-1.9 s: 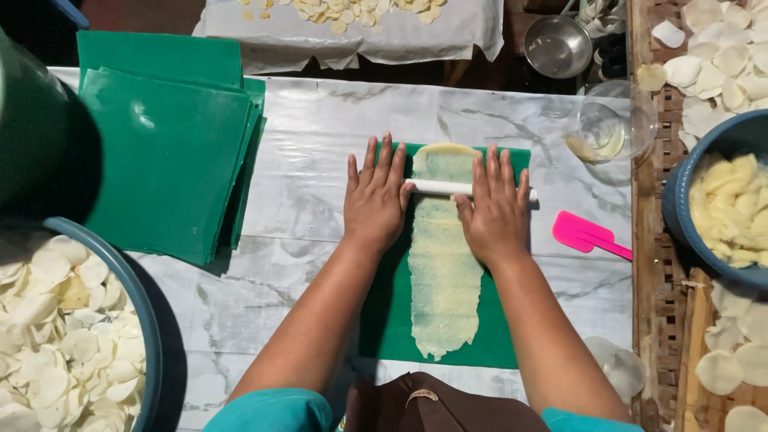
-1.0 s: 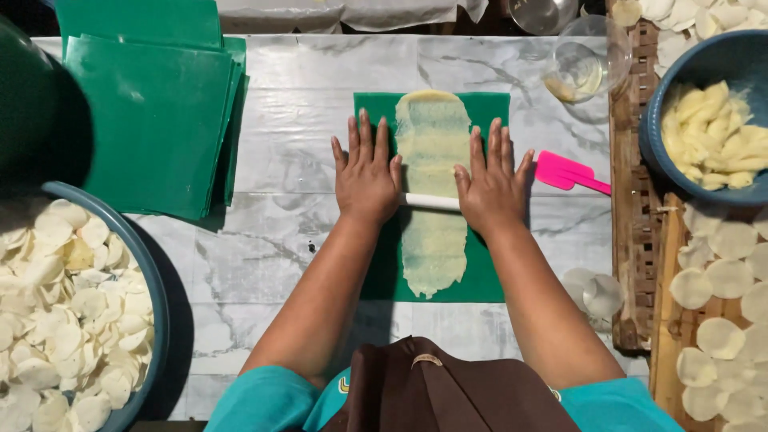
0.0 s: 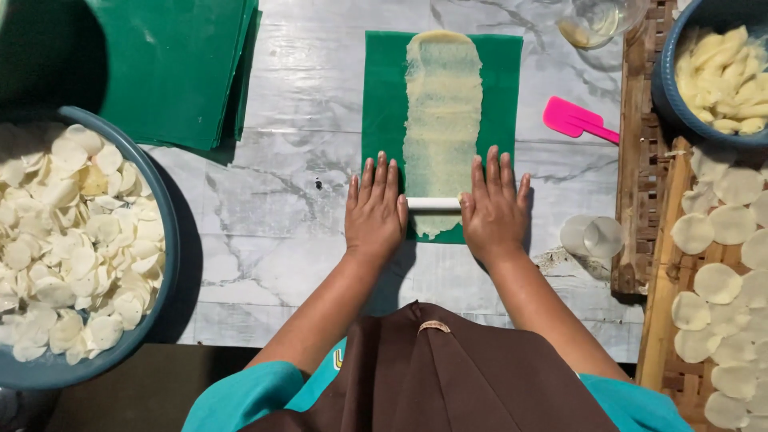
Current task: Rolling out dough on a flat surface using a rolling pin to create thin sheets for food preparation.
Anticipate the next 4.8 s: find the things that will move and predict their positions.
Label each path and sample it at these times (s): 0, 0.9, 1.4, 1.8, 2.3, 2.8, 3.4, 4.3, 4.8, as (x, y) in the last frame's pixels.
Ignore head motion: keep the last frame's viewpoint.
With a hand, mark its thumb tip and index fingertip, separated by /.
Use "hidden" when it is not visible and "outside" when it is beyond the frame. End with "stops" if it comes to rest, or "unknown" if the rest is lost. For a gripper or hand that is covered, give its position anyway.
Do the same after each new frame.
white rolling pin: (442, 204) (442, 243) (382, 120) (338, 83) (339, 82) (339, 81) (340, 79) (339, 82) (407, 138)
lump of yellow dough: hidden hidden hidden hidden hidden (745, 93) outside (388, 133) (382, 126)
left hand: (403, 198)/(393, 162) (405, 245)/(397, 208) (346, 181)/(343, 160) (341, 153)/(324, 128) (341, 153)/(326, 130) (341, 153)/(326, 130) (341, 151)/(328, 128) (339, 154)/(324, 129) (355, 161)/(362, 142)
right hand: (464, 194)/(475, 158) (460, 244)/(471, 207) (730, 119)/(722, 120) (666, 81)/(689, 78) (709, 89)/(726, 77) (705, 104)/(737, 96) outside (401, 125)/(398, 118) (450, 143)/(438, 118)

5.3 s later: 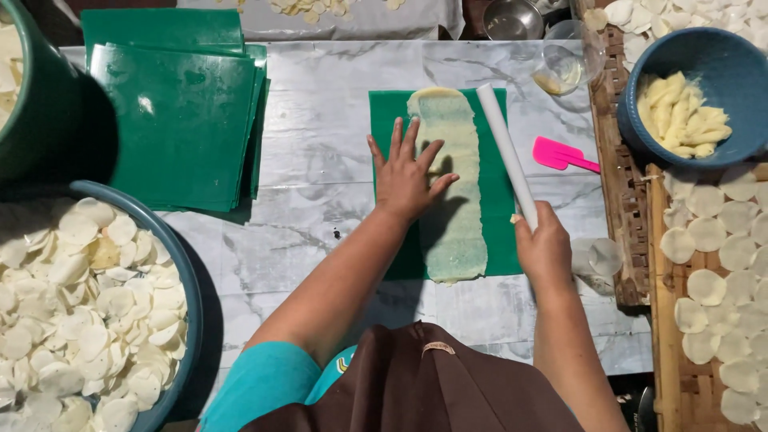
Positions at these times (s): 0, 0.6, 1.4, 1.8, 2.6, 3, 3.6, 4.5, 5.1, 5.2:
white rolling pin: (510, 158) (448, 151) (419, 177) (415, 194) (416, 200) (410, 172) (413, 180) (412, 183) (414, 198) (417, 198)
left hand: (455, 176)/(440, 144) (345, 131)/(325, 103) (378, 163)/(361, 137) (372, 176)/(358, 145) (379, 197)/(365, 166) (363, 132)/(345, 97) (377, 168)/(364, 137) (369, 183)/(353, 154) (367, 201)/(370, 188) (376, 201)/(368, 173)
right hand: (517, 219)/(526, 209) (484, 191)/(490, 168) (429, 183)/(445, 148) (441, 201)/(433, 183) (432, 200)/(445, 167) (424, 123)/(443, 87) (426, 156)/(440, 121) (431, 181)/(443, 149) (440, 205)/(429, 184) (430, 208)/(437, 170)

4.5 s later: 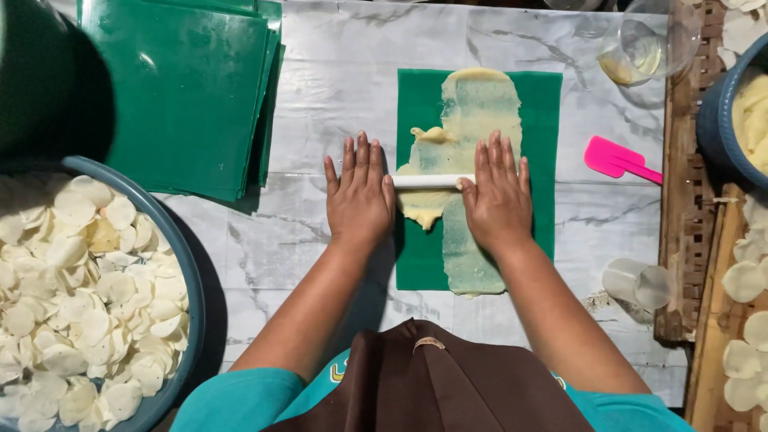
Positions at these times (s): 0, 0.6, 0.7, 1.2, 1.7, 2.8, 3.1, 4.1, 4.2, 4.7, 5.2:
white rolling pin: (439, 181) (440, 200) (444, 202) (438, 165) (433, 201) (430, 194) (431, 210) (430, 153) (427, 139) (432, 167) (440, 119)
left hand: (391, 178)/(375, 142) (387, 198)/(391, 184) (396, 201)/(391, 168) (389, 126)/(372, 83) (386, 163)/(373, 128) (375, 151)/(359, 111) (380, 185)/(368, 145) (379, 124)/(362, 89) (373, 95)/(354, 57) (381, 169)/(381, 156) (401, 82)/(385, 46)
right hand: (461, 180)/(479, 144) (469, 210)/(459, 186) (457, 212)/(470, 170) (456, 121)/(482, 78) (465, 184)/(465, 154) (450, 166)/(471, 127) (450, 203)/(465, 163) (452, 131)/(471, 94) (443, 102)/(461, 62) (465, 181)/(458, 156) (461, 90)/(480, 56)

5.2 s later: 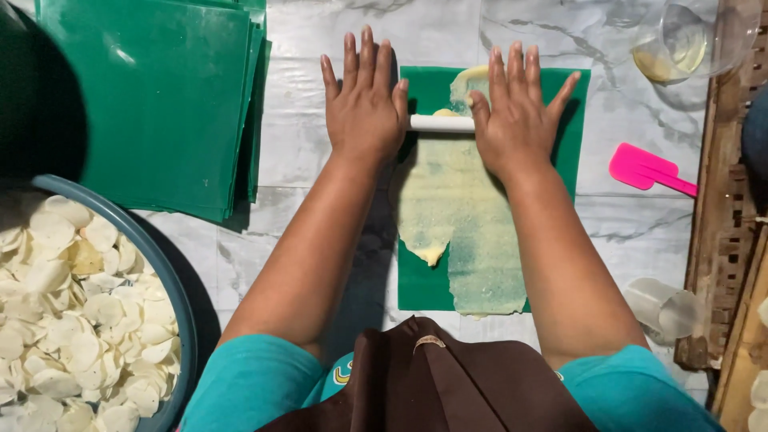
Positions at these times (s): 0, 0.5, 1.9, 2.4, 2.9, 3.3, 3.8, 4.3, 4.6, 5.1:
white rolling pin: (448, 124) (445, 134) (447, 81) (442, 133) (458, 79) (447, 79) (448, 219) (452, 255) (446, 254) (458, 303)
lump of yellow dough: (430, 190) (429, 189) (428, 184) (427, 179) (426, 174) (428, 181) (432, 182) (429, 187) (428, 187) (430, 202)
left hand: (404, 81)/(385, 38) (399, 100)/(389, 57) (387, 96)/(389, 76) (400, 115)/(386, 71) (422, 72)/(401, 51) (407, 88)/(394, 76) (404, 167)/(384, 129) (407, 254)/(392, 212) (395, 220)/(376, 178) (399, 315)/(403, 283)
right hand: (472, 92)/(495, 49) (472, 122)/(492, 74) (497, 94)/(485, 63) (467, 120)/(495, 74) (502, 2)/(508, 9) (489, 100)/(482, 60) (480, 179)/(486, 138) (471, 245)/(480, 208) (466, 217)/(474, 178) (478, 315)/(480, 280)

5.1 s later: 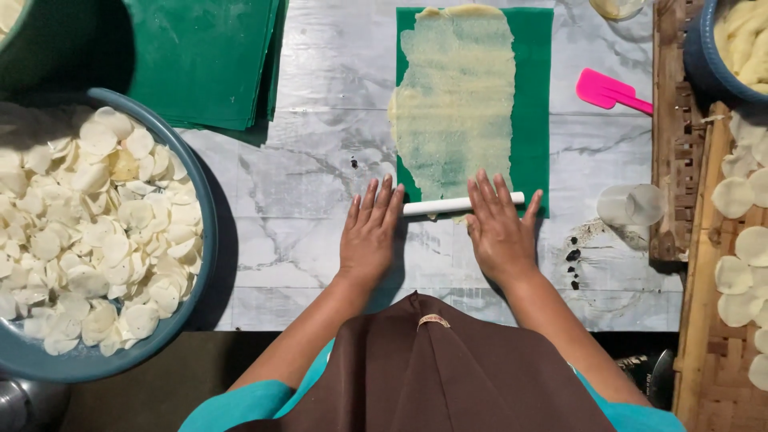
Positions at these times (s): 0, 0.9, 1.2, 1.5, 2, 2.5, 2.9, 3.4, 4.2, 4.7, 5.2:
white rolling pin: (449, 205) (441, 122) (438, 131) (429, 172) (430, 187) (429, 183) (430, 185) (432, 181) (434, 180) (438, 193) (420, 178)
small oblong piece of yellow dough: hidden hidden hidden hidden hidden hidden hidden hidden outside (454, 134) (411, 145)
left hand: (397, 221)/(400, 188) (403, 74)/(386, 36) (404, 95)/(381, 54) (392, 178)/(393, 151) (400, 183)/(390, 166) (399, 184)/(389, 166) (401, 183)/(389, 165) (401, 182)/(389, 164) (401, 180)/(389, 164) (409, 194)/(383, 182) (401, 188)/(375, 176)
right hand: (467, 217)/(468, 182) (454, 73)/(473, 34) (454, 93)/(473, 49) (461, 202)/(467, 165) outside outside (754, 35)/outside outside outside (464, 139)/(469, 109) (444, 193)/(436, 166)

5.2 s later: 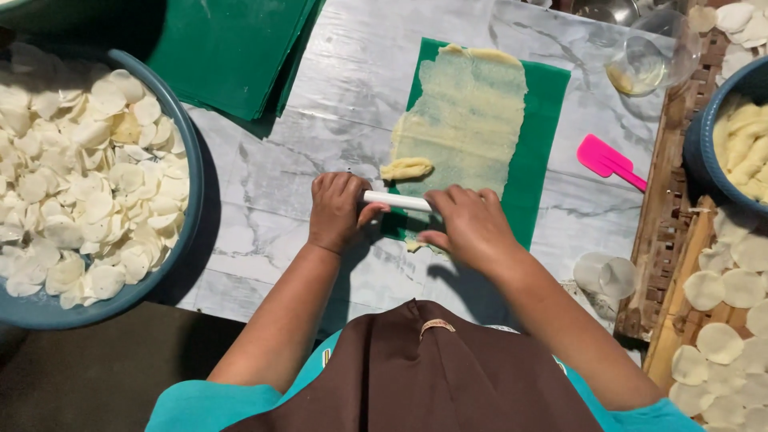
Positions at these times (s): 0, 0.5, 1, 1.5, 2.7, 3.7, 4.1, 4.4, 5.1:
white rolling pin: (408, 203) (417, 170) (485, 102) (442, 159) (429, 172) (425, 183) (421, 204) (413, 213) (415, 227)
left hand: (388, 208)/(367, 191) (374, 159)/(369, 131) (416, 191)/(397, 147) (386, 157)/(389, 129) (381, 121)/(369, 82) (382, 122)/(364, 83) (382, 172)/(371, 136) (381, 195)/(374, 160) (379, 220)/(373, 183)
right hand: (428, 223)/(426, 195) (443, 176)/(449, 142) (501, 169)/(512, 143) (481, 187)/(480, 163) (456, 143)/(472, 111) (455, 136)/(479, 104) (443, 191)/(457, 158) (442, 211)/(464, 181) (443, 227)/(450, 195)

